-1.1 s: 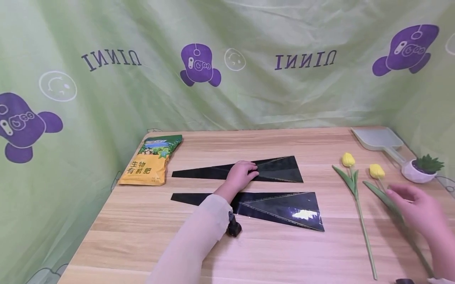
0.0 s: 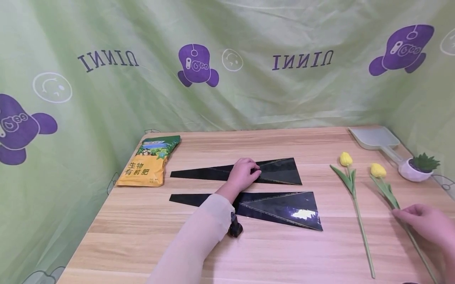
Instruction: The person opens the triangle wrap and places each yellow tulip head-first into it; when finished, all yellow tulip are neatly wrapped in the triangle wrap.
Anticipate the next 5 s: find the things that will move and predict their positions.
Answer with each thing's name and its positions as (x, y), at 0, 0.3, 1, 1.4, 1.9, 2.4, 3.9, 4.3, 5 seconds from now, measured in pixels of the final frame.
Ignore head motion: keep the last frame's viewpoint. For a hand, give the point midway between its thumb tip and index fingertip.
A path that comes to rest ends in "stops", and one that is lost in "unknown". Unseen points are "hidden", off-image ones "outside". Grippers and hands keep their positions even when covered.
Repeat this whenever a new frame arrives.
yellow tulip: hidden hidden (389, 173) (379, 159) (372, 156) (375, 152) (305, 164) (301, 166) (299, 167)
left hand: (261, 171) (268, 169) (274, 172) stops

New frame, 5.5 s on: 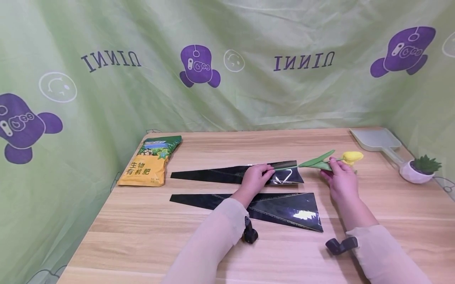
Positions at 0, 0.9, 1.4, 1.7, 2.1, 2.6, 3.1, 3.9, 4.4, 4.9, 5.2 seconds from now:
yellow tulip: (299, 166) (276, 168) (275, 169) (274, 169) (275, 169) (275, 170) (267, 171) (252, 173) (251, 172) (245, 172) (241, 173)
right hand: (332, 157) (309, 165) (309, 164) (313, 162) (322, 162) (324, 165) (316, 168) (303, 172) (304, 171) (297, 171) (291, 172)

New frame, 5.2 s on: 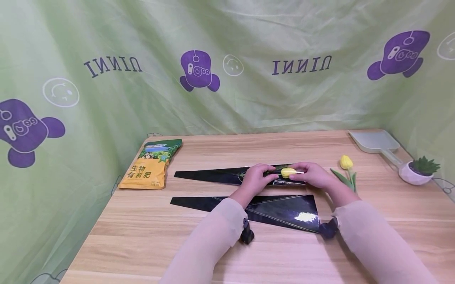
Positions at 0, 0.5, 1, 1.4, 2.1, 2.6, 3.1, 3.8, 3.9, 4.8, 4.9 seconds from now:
yellow tulip: (359, 211) (359, 211) (359, 211) (359, 211) (359, 211) (359, 211) (359, 211) (360, 212) (360, 212) (387, 181) (391, 181)
left hand: (278, 172) (278, 172) (278, 173) (278, 174) (278, 170) (294, 198) (299, 208) (299, 210) (299, 208) (297, 204) (298, 204)
right hand: (290, 174) (287, 175) (288, 174) (300, 173) (341, 177) (358, 187) (361, 196) (359, 207) (359, 208) (384, 183) (390, 181)

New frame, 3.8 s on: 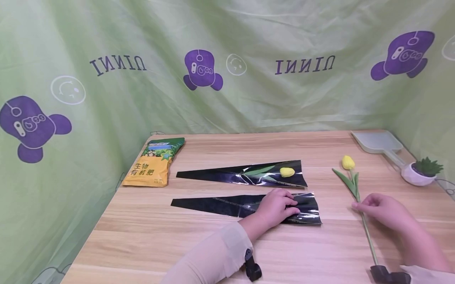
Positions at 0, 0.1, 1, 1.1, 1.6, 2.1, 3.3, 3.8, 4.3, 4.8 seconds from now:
yellow tulip: (362, 212) (361, 212) (389, 182) (394, 181) (374, 183) (343, 192) (322, 197) (311, 198) (301, 199) (291, 200)
left hand: (300, 209) (300, 208) (299, 203) (299, 203) (298, 202) (298, 201) stops
right hand: (361, 207) (360, 208) (386, 183) (392, 182) (365, 185) (337, 194) (337, 189) unknown

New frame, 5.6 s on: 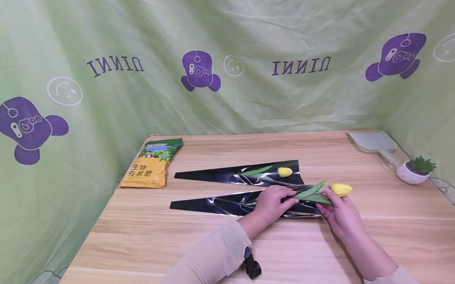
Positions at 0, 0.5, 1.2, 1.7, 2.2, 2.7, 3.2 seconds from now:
yellow tulip: (279, 200) (278, 200) (278, 201) (263, 202) (253, 204) (247, 204) (244, 204)
right hand: (328, 188) (339, 189) (341, 197) (326, 199) (315, 202) (306, 204) (303, 207)

